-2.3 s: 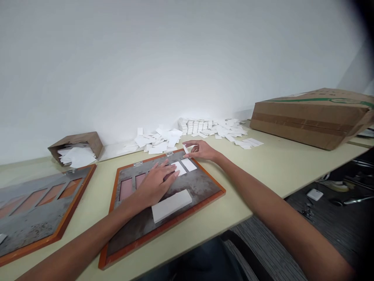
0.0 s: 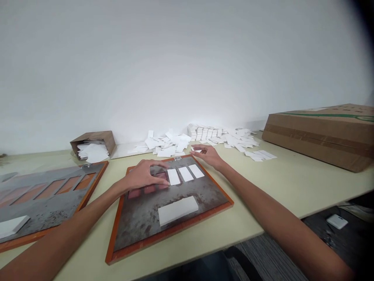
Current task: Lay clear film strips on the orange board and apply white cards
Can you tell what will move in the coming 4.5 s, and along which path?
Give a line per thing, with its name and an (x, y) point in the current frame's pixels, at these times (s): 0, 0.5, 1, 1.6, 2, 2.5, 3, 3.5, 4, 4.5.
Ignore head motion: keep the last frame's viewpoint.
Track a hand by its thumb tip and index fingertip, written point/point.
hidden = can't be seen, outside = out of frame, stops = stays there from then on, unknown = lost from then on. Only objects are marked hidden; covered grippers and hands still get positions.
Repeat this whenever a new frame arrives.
small stack of white cards: (196, 151) (193, 153) (193, 153) (185, 158) (161, 181) (162, 179) (175, 161) (170, 169) (170, 172) (169, 172)
left hand: (169, 181)/(169, 170) (169, 185)/(169, 170) (174, 185)/(172, 169) (173, 182)/(175, 170) (144, 151)/(152, 154) (153, 157)/(155, 153) (163, 182)/(168, 165) (167, 191)/(172, 177) (167, 189)/(168, 173) (158, 191)/(162, 171)
right hand: (191, 152)/(191, 147) (188, 157)/(189, 150) (188, 158)/(189, 150) (182, 165)/(181, 154) (158, 195)/(154, 179) (159, 195)/(152, 176) (171, 161)/(171, 156) (168, 174)/(167, 162) (167, 180)/(165, 165) (167, 179)/(165, 164)

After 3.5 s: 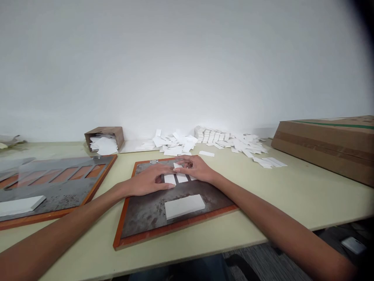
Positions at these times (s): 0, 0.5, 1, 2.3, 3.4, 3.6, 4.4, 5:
small stack of white cards: (178, 166) (177, 169) (177, 169) (176, 170) (177, 171) (173, 170) (157, 179) (172, 158)
left hand: (174, 186)/(179, 174) (174, 185)/(175, 170) (165, 186)/(169, 167) (163, 186)/(167, 171) (160, 178)/(170, 175) (159, 170)/(166, 171) (152, 155)/(152, 168) (154, 181)/(163, 167)
right hand: (176, 170)/(175, 160) (174, 176)/(173, 162) (174, 175)/(173, 161) (174, 177)/(172, 162) (175, 178)/(172, 162) (170, 179)/(167, 162) (149, 194)/(150, 169) (164, 164)/(169, 154)

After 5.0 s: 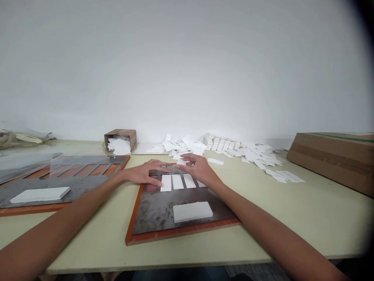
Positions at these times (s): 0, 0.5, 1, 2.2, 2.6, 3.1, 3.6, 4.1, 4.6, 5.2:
small stack of white cards: (182, 162) (180, 159) (178, 162) (158, 177) (150, 184) (151, 183) stops
left hand: (164, 183)/(173, 170) (163, 188)/(173, 175) (165, 190)/(175, 173) (152, 147)/(156, 157) (153, 173)/(163, 165) (147, 191)/(164, 172) (148, 191)/(164, 167) (150, 190)/(164, 165) (165, 165)/(171, 155) (174, 177)/(180, 165)
right hand: (174, 167)/(179, 158) (177, 163)/(181, 158) (175, 166)/(179, 160) (149, 187)/(153, 170) (165, 167)/(168, 158) (169, 171)/(169, 169) (165, 182)/(156, 179) (165, 183)/(154, 181) (170, 168)/(164, 172) (184, 155)/(180, 157)

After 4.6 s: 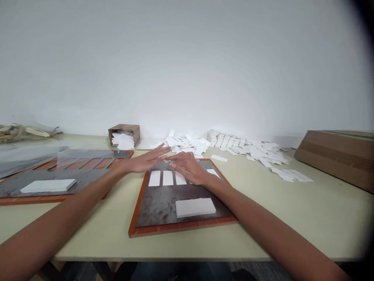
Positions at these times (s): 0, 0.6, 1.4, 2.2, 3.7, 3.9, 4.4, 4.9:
orange board with hinged metal stencil: (185, 194) (185, 194) (187, 193) (186, 192) (184, 196) (186, 196) (173, 209) (175, 214)
left hand: (168, 161)/(174, 151) (176, 173)/(183, 161) (159, 241)/(175, 203) (182, 222)/(182, 191) (143, 162)/(142, 156) (137, 164)/(139, 164) (121, 183)/(129, 178) (147, 206)/(155, 184)
right hand: (173, 165)/(167, 169) (187, 152)/(183, 153) (196, 212)/(196, 204) (198, 199)/(198, 193) (231, 172)/(223, 170) (230, 172)/(223, 170) (235, 187)/(225, 178) (229, 187)/(215, 177)

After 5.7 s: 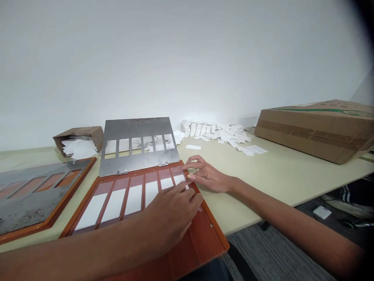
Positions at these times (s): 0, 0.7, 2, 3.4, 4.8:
clear film strip: (189, 191) (190, 196) (187, 185) (182, 178) (189, 202)
left hand: (187, 211)/(192, 212) (184, 207)/(186, 211) (180, 198)/(197, 191) (184, 183)/(183, 170) (205, 272)/(217, 225)
right hand: (189, 178)/(182, 186) (190, 178)/(184, 188) (190, 179)/(188, 189) (193, 174)/(180, 172) (187, 186)/(180, 177)

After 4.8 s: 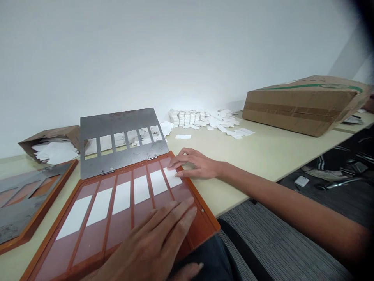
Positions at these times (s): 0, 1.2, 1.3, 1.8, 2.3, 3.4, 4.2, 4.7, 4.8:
left hand: (196, 257)/(205, 211) (205, 279)/(196, 212) (205, 280)/(197, 212) (205, 280)/(196, 212) (204, 279)/(196, 211) (205, 279)/(197, 212) outside/(200, 213) (206, 237)/(207, 200) (202, 227)/(205, 200)
right hand: (176, 177)/(168, 169) (176, 189)/(163, 165) (176, 188)/(163, 164) (177, 189)/(164, 165) (176, 190)/(165, 169) (178, 189)/(169, 176) (177, 188)/(170, 178) (179, 166)/(170, 175) (177, 167)/(170, 176)

